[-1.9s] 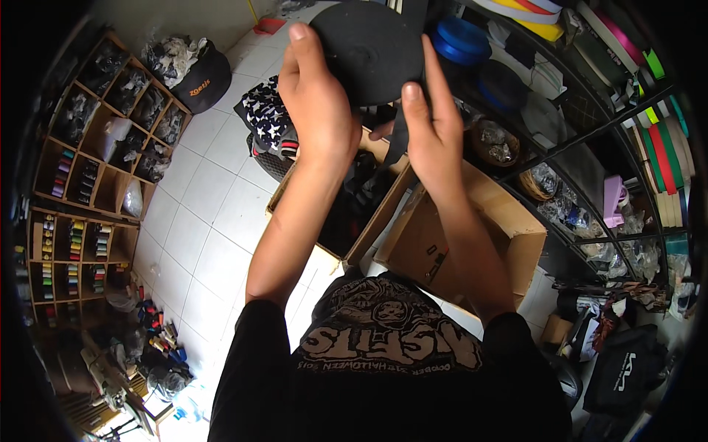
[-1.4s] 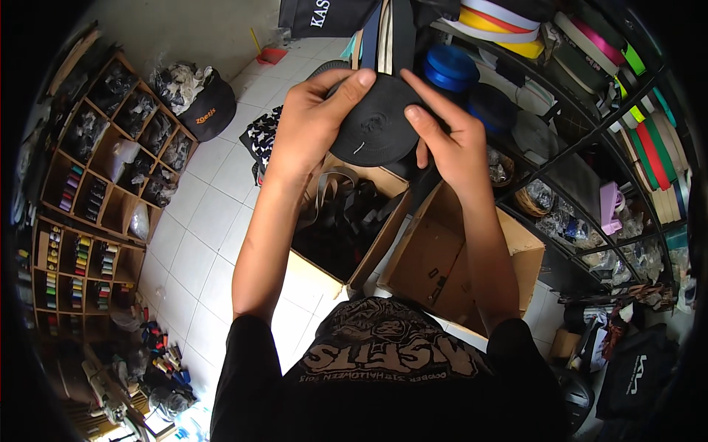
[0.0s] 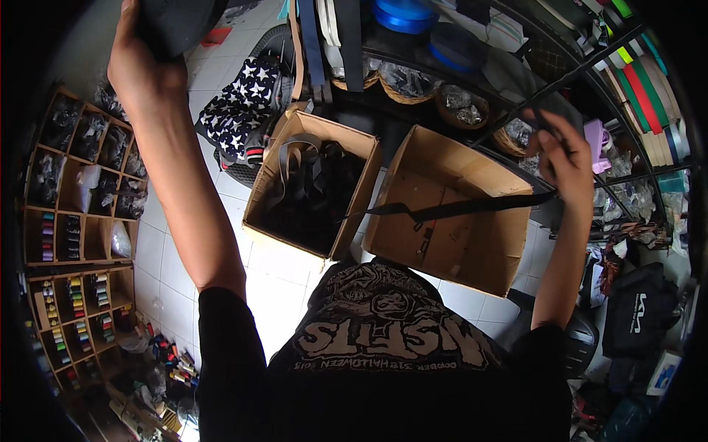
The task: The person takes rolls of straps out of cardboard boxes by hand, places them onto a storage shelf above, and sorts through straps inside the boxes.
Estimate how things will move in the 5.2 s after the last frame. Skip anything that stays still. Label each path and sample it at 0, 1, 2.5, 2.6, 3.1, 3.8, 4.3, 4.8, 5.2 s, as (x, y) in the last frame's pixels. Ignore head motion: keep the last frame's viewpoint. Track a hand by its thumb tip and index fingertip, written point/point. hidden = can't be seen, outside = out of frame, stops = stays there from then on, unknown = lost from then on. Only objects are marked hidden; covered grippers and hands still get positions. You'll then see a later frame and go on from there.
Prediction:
large black strap roll: (179, 17) (179, 56) (545, 322) (542, 322) (546, 287) (556, 242) (541, 240) (535, 238) (530, 251)
left hand: (126, 11)/outside (147, 55)/(155, 44) (558, 309)/(552, 280) (569, 305)/(553, 278) (570, 248)/(562, 226) (529, 205)/(535, 176) (515, 182)/(523, 175) (504, 205)/(521, 182) (546, 215)/(541, 198)
right hand: (539, 138)/(529, 114) (652, 301)/(658, 292) (577, 307)/(589, 282) (578, 308)/(589, 285) (574, 292)/(596, 244) (558, 276)/(605, 231) (531, 275)/(586, 231) (516, 273)/(583, 231) (539, 260)/(563, 209)

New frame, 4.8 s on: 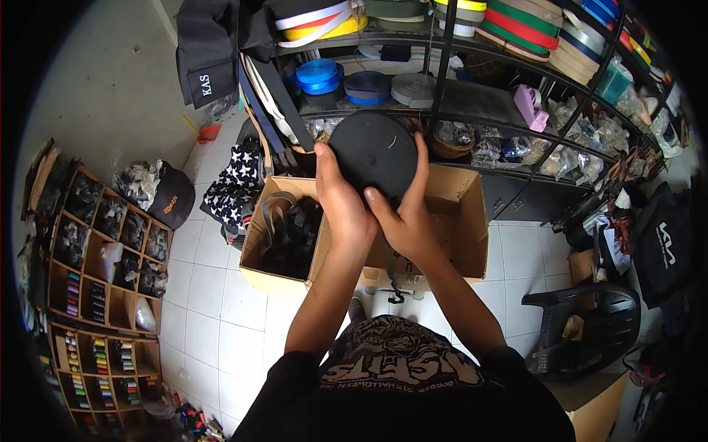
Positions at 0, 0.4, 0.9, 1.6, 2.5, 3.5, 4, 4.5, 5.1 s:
large black strap roll: (373, 157) (383, 171) (443, 164) (451, 161) (408, 219) (408, 186) (380, 161) (383, 178) (375, 180)
left hand: (318, 142)/(350, 132) (342, 130)/(367, 132) (394, 159)/(412, 159) (425, 197)/(422, 170) (400, 181)/(406, 180) (373, 152)/(396, 156) (333, 148)/(362, 144) (356, 139)/(371, 144) (376, 145)/(380, 152)
right hand: (370, 187)/(416, 132) (400, 176)/(411, 135) (463, 159)/(477, 127) (474, 160)/(485, 135) (416, 212)/(414, 178) (421, 188)/(427, 145) (391, 186)/(423, 140) (395, 190)/(407, 139) (393, 193)/(393, 140)

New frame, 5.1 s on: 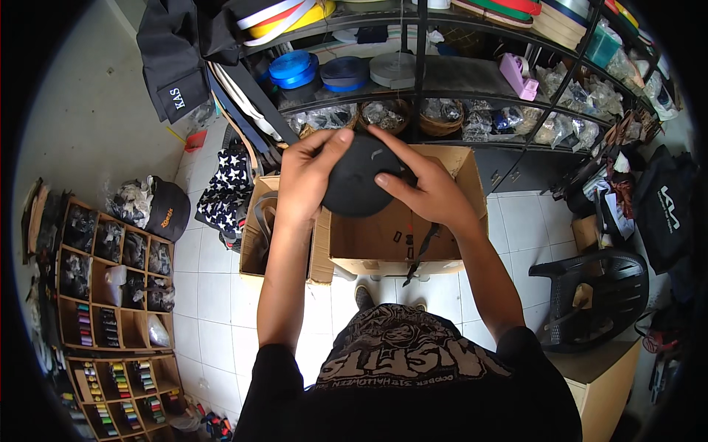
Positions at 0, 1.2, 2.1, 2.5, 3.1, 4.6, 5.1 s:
large black strap roll: (358, 176) (361, 151) (363, 149) (365, 146) (337, 145) (285, 127) (321, 151)
left hand: (355, 138)/(361, 145) (293, 120)/(325, 118) (321, 107)/(343, 114) (326, 113)/(346, 122) (315, 108)/(319, 109) (226, 129)/(258, 104) (267, 142)/(289, 119)
right hand: (379, 187)/(374, 130) (372, 159)/(393, 98) (363, 175)/(378, 96) (370, 161)/(388, 96) (375, 173)/(375, 148) (348, 151)/(344, 110) (344, 152)/(338, 99)

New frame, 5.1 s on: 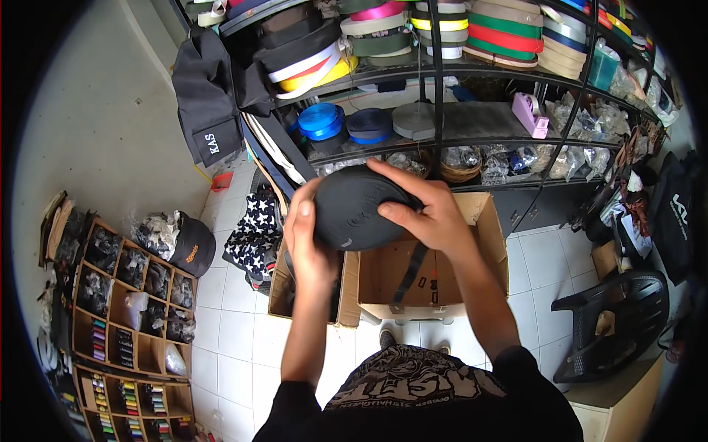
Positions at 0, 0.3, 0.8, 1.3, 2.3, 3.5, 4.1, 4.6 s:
large black strap roll: (360, 209) (379, 217) (385, 221) (346, 167) (330, 175) (316, 186) (330, 141) (318, 114)
left hand: (312, 200)/(329, 177) (363, 188)/(366, 179) (374, 183)/(373, 178) (285, 171)/(307, 150) (279, 161)/(308, 152) (287, 181)/(311, 176) (306, 149)/(311, 137) (302, 127)/(300, 121)
right hand: (380, 210)/(374, 162) (386, 212)/(377, 175) (380, 189)/(375, 174) (367, 178)/(385, 133) (352, 185)/(369, 134) (334, 193)/(352, 160) (336, 169)/(358, 127) (318, 125)/(330, 105)

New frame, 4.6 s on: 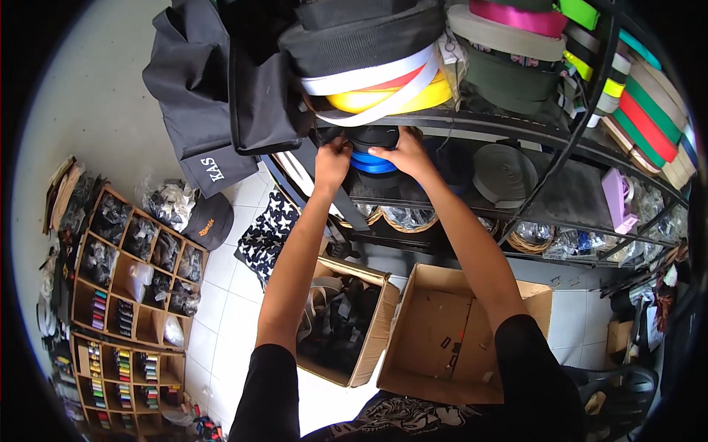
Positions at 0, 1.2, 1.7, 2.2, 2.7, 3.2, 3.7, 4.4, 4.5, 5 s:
small black strap roll: hidden hidden hidden hidden (329, 290) (313, 287) (300, 301) (308, 300) (306, 297) (300, 289)
left hand: (346, 148)/(345, 137) (309, 337)/(309, 335) (337, 356)/(337, 352) (329, 349)/(330, 346) (313, 300)/(308, 286) (305, 291)/(304, 269) (296, 298)/(297, 274) (296, 301)/(297, 273) (291, 297)/(291, 266) (293, 297)/(287, 267)
right hand: (369, 151)/(389, 122) (351, 310)/(354, 303) (382, 298)/(380, 285) (376, 306)/(379, 286) (332, 290)/(340, 271) (322, 282)/(325, 266) (311, 269)/(320, 258) (310, 306)/(306, 261) (307, 297)/(308, 267) (307, 286)/(315, 269)

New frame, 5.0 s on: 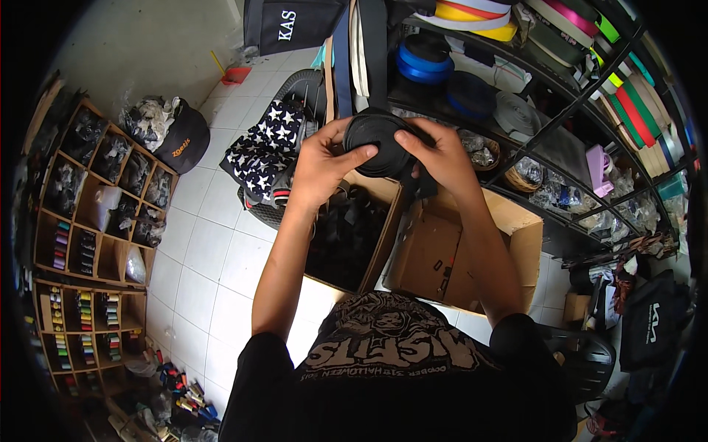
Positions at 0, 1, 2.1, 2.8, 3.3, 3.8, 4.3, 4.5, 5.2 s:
small black strap roll: (378, 144) (350, 160) (394, 159) (395, 128) (424, 115) (452, 107) (425, 49) (414, 51) (432, 34)
left hand: (373, 149)/(364, 123) (343, 169)/(340, 143) (381, 134)/(385, 131) (363, 105)/(389, 108) (416, 117)/(427, 114) (448, 113)/(433, 89) (425, 44)/(417, 37) (406, 47)/(403, 35) (318, 235)/(313, 232)
right hand: (397, 136)/(394, 128) (456, 114)/(443, 98) (409, 154)/(405, 124) (406, 142)/(425, 99) (418, 154)/(473, 98) (450, 125)/(486, 92) (428, 49)/(438, 39) (407, 52)/(426, 38) (380, 178)/(381, 166)

